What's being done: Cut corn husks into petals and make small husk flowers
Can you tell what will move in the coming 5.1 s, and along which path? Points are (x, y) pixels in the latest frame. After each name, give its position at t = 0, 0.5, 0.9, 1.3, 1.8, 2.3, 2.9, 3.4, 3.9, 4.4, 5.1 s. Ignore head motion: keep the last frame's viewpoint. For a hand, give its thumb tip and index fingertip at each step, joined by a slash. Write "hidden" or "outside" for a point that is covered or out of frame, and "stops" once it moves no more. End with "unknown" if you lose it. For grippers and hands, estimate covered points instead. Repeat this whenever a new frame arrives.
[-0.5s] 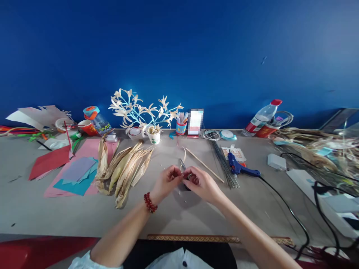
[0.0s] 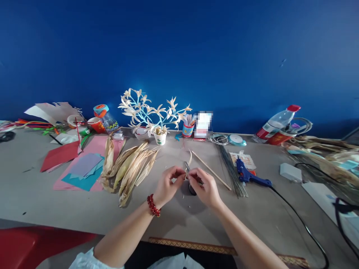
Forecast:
left hand: (185, 175)/(186, 178) (178, 173)/(180, 175) (186, 179)/(189, 180) (182, 176)/(185, 174) (185, 178)/(186, 177) (185, 179)/(187, 178) (184, 179)/(186, 182) (182, 179)/(184, 182) (184, 180)/(185, 184) stops
right hand: (190, 177)/(189, 180) (192, 179)/(190, 183) (191, 179)/(191, 183) (193, 178)/(192, 182) (193, 179)/(193, 182) (193, 179)/(193, 182) (191, 181)/(190, 180) (200, 174)/(199, 177) (196, 177)/(195, 180) (198, 176)/(197, 179) (195, 177)/(193, 175)

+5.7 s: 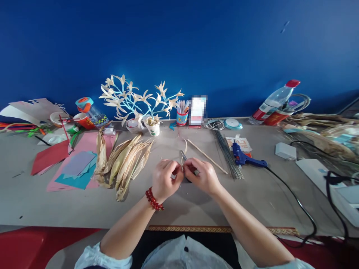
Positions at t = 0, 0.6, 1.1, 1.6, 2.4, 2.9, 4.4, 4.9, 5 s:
thin curved corn husk strip: (186, 144) (186, 144) (186, 144) (186, 144) (186, 144) (186, 144) (188, 149) (188, 164) (180, 153)
small corn husk petal: (182, 167) (184, 169) (184, 166) (180, 165) (177, 168) (178, 169) hidden (176, 143) (176, 143)
left hand: (179, 169)/(179, 174) (180, 168)/(180, 173) (182, 170)/(182, 173) (177, 166)/(178, 167) (177, 167)/(178, 173) (177, 166)/(178, 172) (187, 153)/(183, 157) (183, 163)/(183, 163) (175, 161)/(175, 162)
right hand: (186, 168)/(185, 169) (188, 167)/(187, 169) (186, 168)/(186, 170) (192, 165)/(191, 168) (200, 160)/(198, 160) (198, 161)/(197, 163) (197, 173)/(197, 168) (190, 168)/(191, 165) (191, 162)/(193, 161)

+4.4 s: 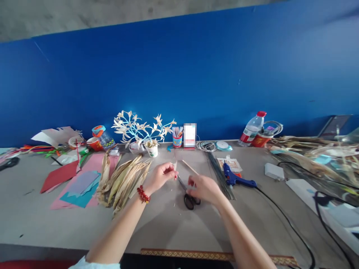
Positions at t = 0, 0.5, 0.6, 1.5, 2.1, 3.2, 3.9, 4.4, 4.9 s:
black-handled scissors: (188, 195) (188, 195) (188, 195) (189, 193) (185, 191) (178, 182) (183, 178) (172, 187) (174, 187)
thin curved corn husk strip: (176, 166) (176, 179) (170, 170) (155, 167) (153, 165) (157, 175) (161, 179) (145, 168) (147, 173)
left hand: (177, 170)/(174, 174) (172, 179)/(173, 179) (165, 177)/(166, 178) (161, 173)/(163, 175) (157, 172)/(158, 174) (166, 186)/(168, 188) (169, 180)/(170, 186) (153, 167)/(156, 166) (159, 170)/(161, 172)
right hand: (188, 191)/(189, 186) (178, 183)/(180, 182) (180, 179)/(182, 178) (192, 198)/(195, 193) (188, 194)/(190, 195) (173, 184)/(171, 187) (171, 183)/(180, 180) (165, 188)/(172, 190) (166, 187)/(173, 191)

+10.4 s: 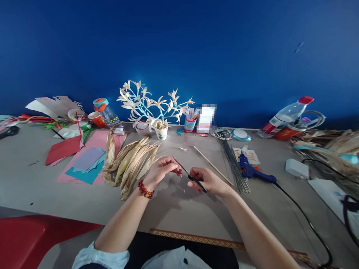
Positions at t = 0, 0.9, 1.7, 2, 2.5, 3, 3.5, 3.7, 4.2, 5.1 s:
black-handled scissors: (190, 176) (189, 177) (191, 176) (193, 174) (194, 169) (203, 164) (188, 173) stops
thin curved corn husk strip: (159, 158) (162, 155) (168, 152) (175, 145) (193, 144) stops
small corn husk petal: hidden hidden hidden (175, 169) (187, 177) (188, 169) (173, 157) (174, 158) stops
left hand: (178, 165)/(179, 169) (179, 169)/(180, 173) (179, 170)/(179, 173) (179, 171)/(179, 175) (188, 183)/(188, 187) (189, 170)/(187, 170) (176, 157)/(175, 159) (176, 159)/(176, 160) (178, 160)/(178, 162) (178, 163)/(180, 166)
right hand: (187, 186)/(196, 182) (185, 186)/(196, 183) (186, 185)/(199, 181) (188, 182)/(201, 179) (187, 178)/(193, 172) (191, 168)/(197, 166) (185, 179)/(189, 178) (183, 179)/(189, 178) (183, 182)/(191, 180) (185, 184)/(196, 180)

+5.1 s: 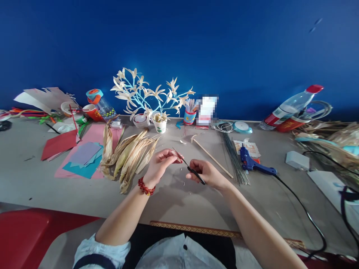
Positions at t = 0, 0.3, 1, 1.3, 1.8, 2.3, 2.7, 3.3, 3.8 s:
small corn husk petal: (174, 153) (175, 155) (175, 157) (174, 157) (175, 158) (175, 158) (178, 157) (188, 162) (186, 158)
left hand: (178, 157)/(180, 160) (180, 158)/(181, 161) (179, 159)/(180, 163) (177, 158)/(180, 163) (178, 159)/(182, 165) (178, 159)/(180, 167) (179, 156)/(179, 160) (187, 161)/(185, 162) (183, 159)/(185, 161)
right hand: (185, 177)/(196, 174) (184, 178)/(195, 174) (184, 178)/(196, 175) (184, 177)/(197, 174) (184, 178)/(196, 175) (184, 176)/(197, 175) (191, 170)/(200, 167) (189, 162)/(190, 166) (211, 157)/(212, 157)

